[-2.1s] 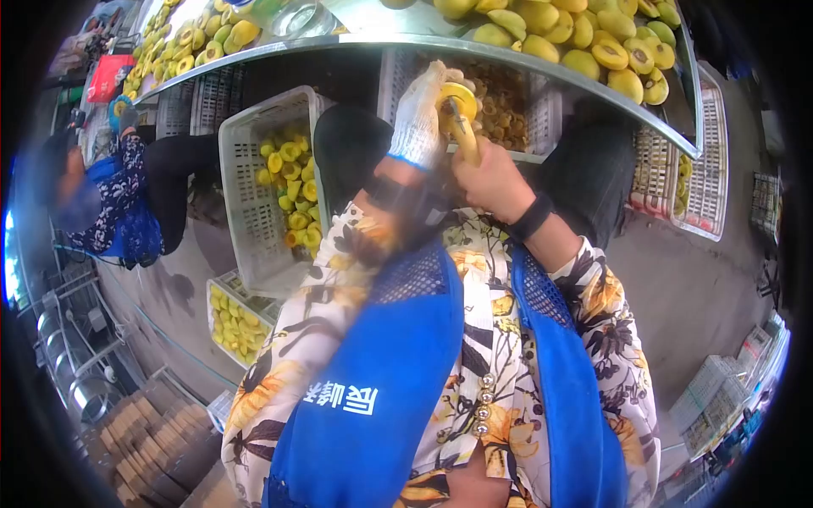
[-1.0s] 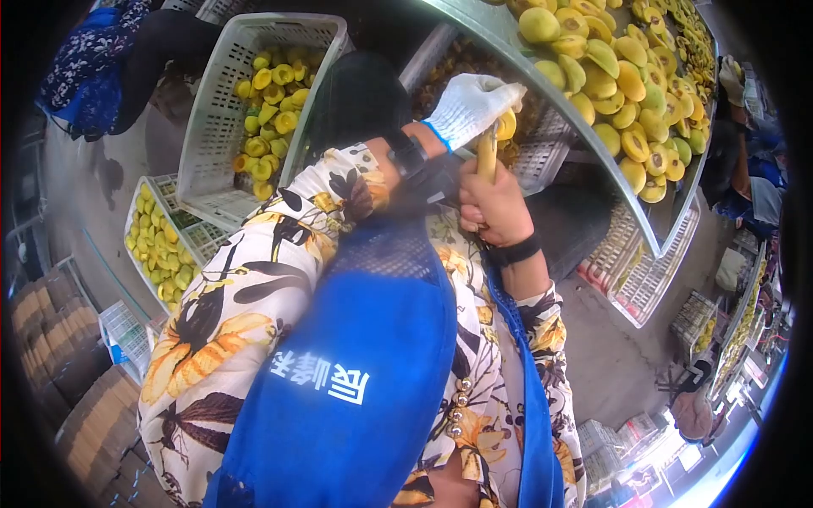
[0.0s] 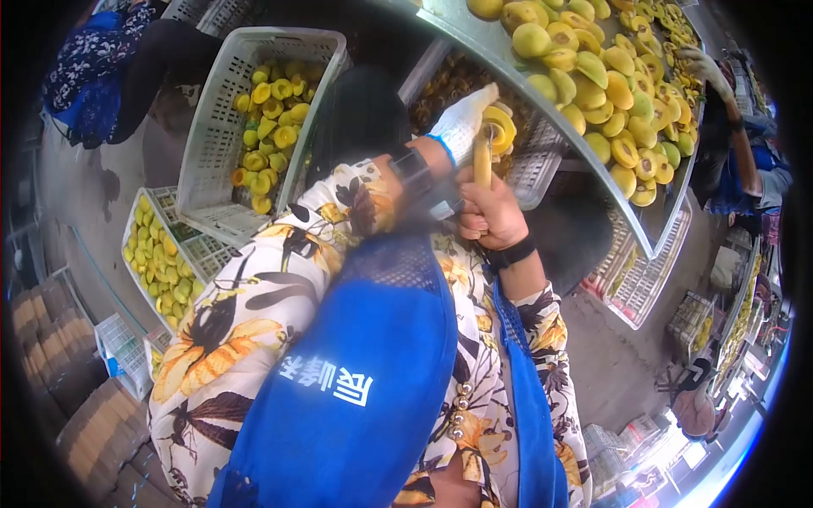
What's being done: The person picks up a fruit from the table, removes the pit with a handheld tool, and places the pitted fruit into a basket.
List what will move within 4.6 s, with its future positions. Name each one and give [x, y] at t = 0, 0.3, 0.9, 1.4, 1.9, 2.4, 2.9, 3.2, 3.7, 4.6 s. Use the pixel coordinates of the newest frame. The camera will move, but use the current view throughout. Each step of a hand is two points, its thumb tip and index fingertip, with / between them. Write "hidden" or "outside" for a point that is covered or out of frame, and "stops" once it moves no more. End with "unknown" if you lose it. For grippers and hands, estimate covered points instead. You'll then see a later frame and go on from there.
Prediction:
wooden-handled pitting tool: [483, 160] [493, 146] [540, 159] [558, 100] [604, 136] [571, 99] [537, 101] [520, 112] [502, 126] [513, 123]
yellow peach half: [497, 130] [395, 63] hidden hidden hidden hidden hidden hidden hidden hidden
yellow peach half: hidden hidden hidden hidden hidden [552, 81] [522, 66] [526, 80] [520, 96] [521, 97]
left hand: [493, 89]/[507, 113] [371, 24]/[402, 39] [547, 48]/[539, 26] [524, 51]/[531, 43] [532, 50]/[530, 21] [562, 47]/[555, 43] [513, 28]/[521, 45] [523, 41]/[527, 54] [545, 70]/[532, 87] [533, 64]/[537, 84]
right hand: [464, 186]/[462, 175] [475, 166]/[481, 162] [523, 171]/[533, 167] [545, 108]/[551, 102] [583, 138]/[586, 134] [544, 102]/[573, 90] [519, 107]/[537, 106] [511, 136]/[525, 128] [495, 156]/[505, 149] [497, 142]/[501, 144]

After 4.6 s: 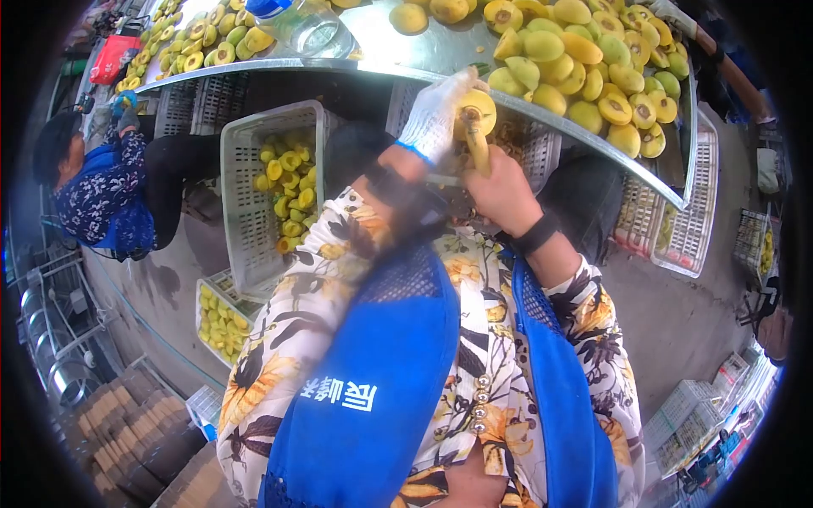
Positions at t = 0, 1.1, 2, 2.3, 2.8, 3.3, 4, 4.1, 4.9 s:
wooden-handled pitting tool: [476, 142] [463, 153] [450, 163] [459, 141] [460, 151] [505, 133] [491, 115] [480, 120] [468, 134]
yellow peach half: [474, 114] [475, 121] [462, 129] [410, 98] hidden hidden hidden hidden hidden
yellow peach half: [408, 18] [408, 18] [408, 18] [408, 18] [408, 18] [435, 35] [460, 103] [449, 102] [458, 105]
left hand: [469, 78]/[486, 91] [466, 83]/[479, 98] [471, 105]/[471, 104] [375, 75]/[398, 74] [380, 36]/[368, 20] [421, 9]/[438, 21] [423, 69]/[455, 74] [406, 65]/[451, 75] [453, 66]/[465, 76]
right hand: [467, 169]/[473, 167] [446, 182]/[448, 175] [447, 188]/[439, 180] [448, 175]/[441, 163] [453, 166]/[461, 162] [490, 152]/[503, 133] [467, 120]/[477, 116] [466, 136]/[484, 120] [464, 161]/[474, 154]

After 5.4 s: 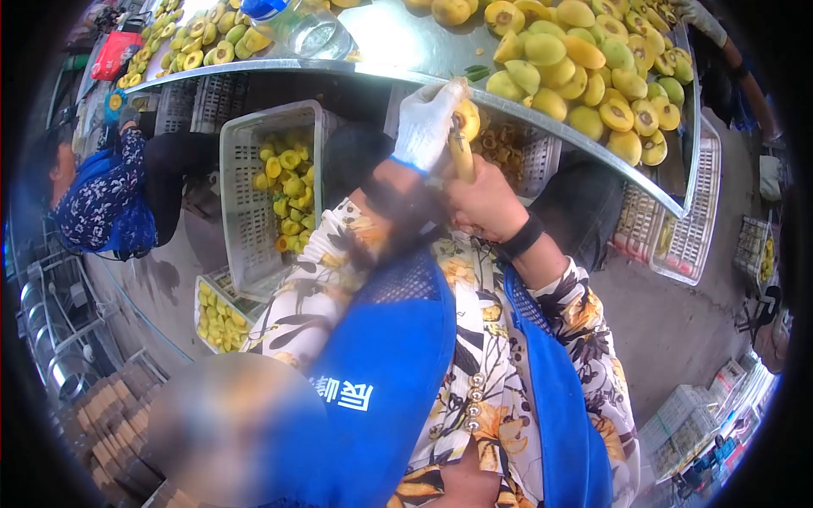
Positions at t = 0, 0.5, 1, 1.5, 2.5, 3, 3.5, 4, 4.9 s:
wooden-handled pitting tool: [461, 152] [458, 151] [494, 153] [548, 171] [455, 138] [447, 157] [446, 149] [446, 150] [449, 157]
yellow peach half: [465, 121] [433, 107] hidden hidden hidden hidden hidden hidden hidden
yellow peach half: hidden hidden hidden [502, 31] [428, 108] [435, 129] [446, 120] [447, 115] [454, 120]
left hand: [463, 89]/[468, 97] [411, 73]/[429, 82] [501, 92]/[491, 78] [517, 59]/[498, 35] [387, 73]/[427, 81] [451, 80]/[455, 118] [428, 81]/[450, 99] [434, 77]/[451, 99] [447, 81]/[459, 102]
right hand: [448, 185]/[450, 178] [444, 190]/[439, 180] [475, 173]/[482, 167] [522, 181]/[528, 169] [443, 158]/[462, 148] [450, 181]/[457, 169] [440, 174]/[444, 166] [435, 179]/[433, 176] [436, 191]/[433, 181]

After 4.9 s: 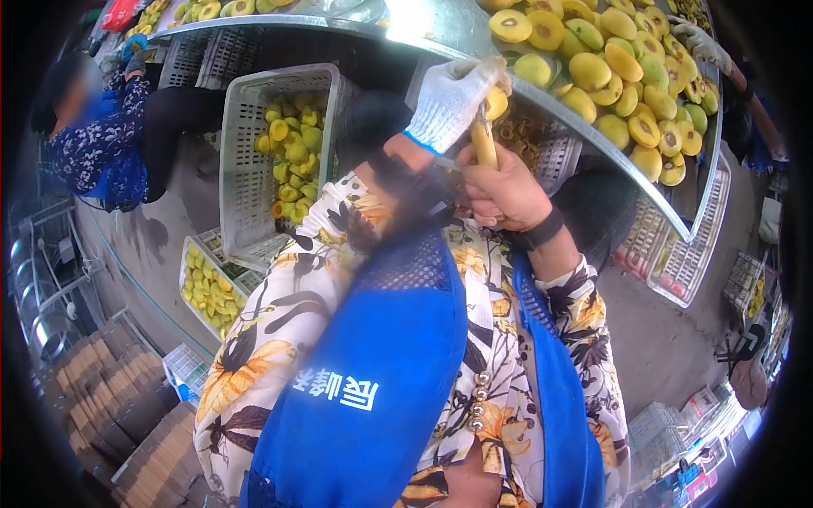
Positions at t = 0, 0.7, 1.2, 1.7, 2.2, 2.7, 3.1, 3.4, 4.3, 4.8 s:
wooden-handled pitting tool: [483, 140] [489, 144] [559, 142] [556, 97] [495, 125] [491, 130] [503, 120] [496, 129] [488, 146] [475, 150]
yellow peach half: [509, 25] [509, 25] [525, 24] [513, 71] [478, 89] [473, 90] [496, 88] [490, 97] [499, 111] [450, 73]
left hand: [494, 61]/[500, 86] [346, 41]/[325, 34] [543, 46]/[531, 24] [527, 92]/[525, 48] [463, 44]/[490, 61] [460, 28]/[505, 63] [476, 45]/[507, 60] [491, 44]/[516, 78] [507, 72]/[508, 90] [441, 42]/[466, 59]
right hand: [464, 174]/[461, 162] [477, 170]/[485, 157] [539, 150]/[546, 143] [528, 85]/[525, 85] [483, 145]/[501, 137] [483, 156]/[499, 148] [491, 146]/[507, 142] [489, 156]/[501, 148] [469, 177]/[469, 167] [462, 195]/[454, 176]

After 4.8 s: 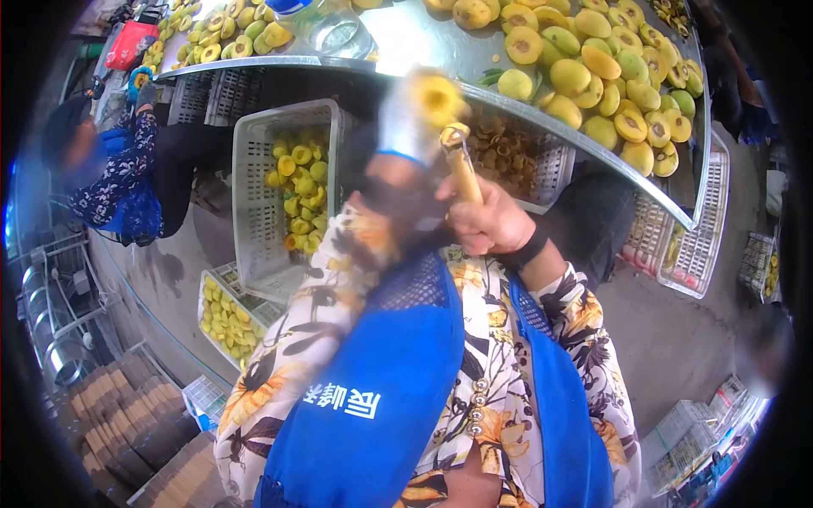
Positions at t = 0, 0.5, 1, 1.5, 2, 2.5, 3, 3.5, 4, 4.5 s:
wooden-handled pitting tool: [462, 169] [504, 157] [539, 159] [502, 143] [497, 159] [485, 158] [488, 168] [481, 162] [490, 175] [500, 174]
yellow peach half: [514, 85] [514, 85] [515, 70] [490, 110] [488, 124] [489, 125] [498, 139] [481, 118] [362, 115] hidden
left hand: [421, 72]/[446, 84] [488, 74]/[481, 63] [509, 62]/[521, 56] [474, 76]/[502, 86] [484, 68]/[509, 102] [494, 92]/[500, 103] [496, 98]/[513, 119] [459, 79]/[483, 97] [327, 88]/[360, 89] [461, 142]/[468, 105]
right hand: [454, 213]/[446, 195] [489, 178]/[493, 172] [520, 173]/[528, 161] [493, 168]/[508, 160] [497, 185]/[506, 174] [476, 181]/[477, 173] [471, 198]/[470, 187] [461, 195]/[463, 184] [486, 194]/[496, 185] [492, 197]/[497, 188]

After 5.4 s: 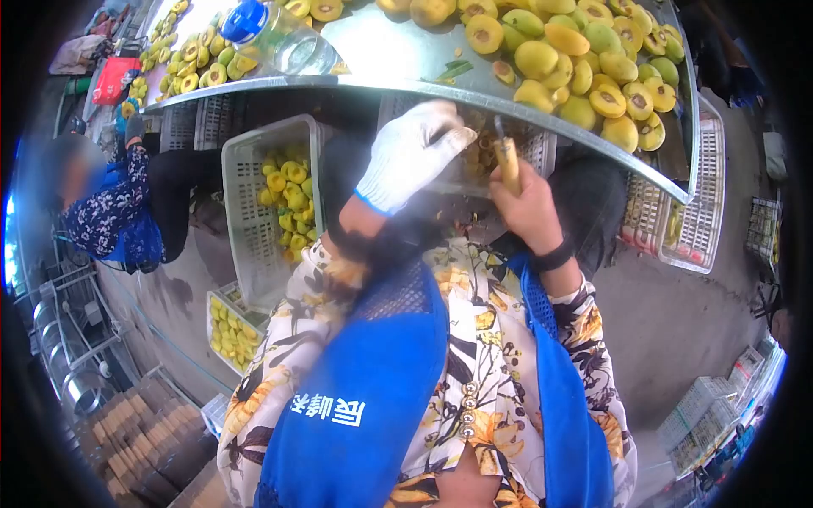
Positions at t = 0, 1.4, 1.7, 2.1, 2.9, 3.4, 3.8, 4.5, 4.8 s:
wooden-handled pitting tool: [507, 160] [469, 142] [481, 143] [471, 161] [460, 176] [492, 143] [500, 127] [474, 152] [500, 155]
yellow peach half: [484, 34] [439, 132] [445, 133] [455, 132] [466, 145] [415, 148] [403, 169] hidden hidden
yellow peach half: [432, 10] [432, 10] [432, 10] hidden hidden hidden hidden [429, 6] [433, 31]
left hand: [466, 144]/[455, 128] [405, 89]/[435, 95] [413, 95]/[442, 99] [424, 99]/[446, 103] [453, 105]/[465, 115] [413, 112]/[432, 109] [396, 131]/[420, 111] [427, 10]/outside [438, 7]/[443, 6]
right hand: [495, 184]/[499, 172] [453, 159]/[473, 140] [460, 161]/[478, 150] [463, 182]/[482, 179] [446, 201]/[447, 199] [466, 156]/[471, 146] [466, 145]/[473, 147] [460, 169]/[475, 147] [487, 169]/[505, 146]

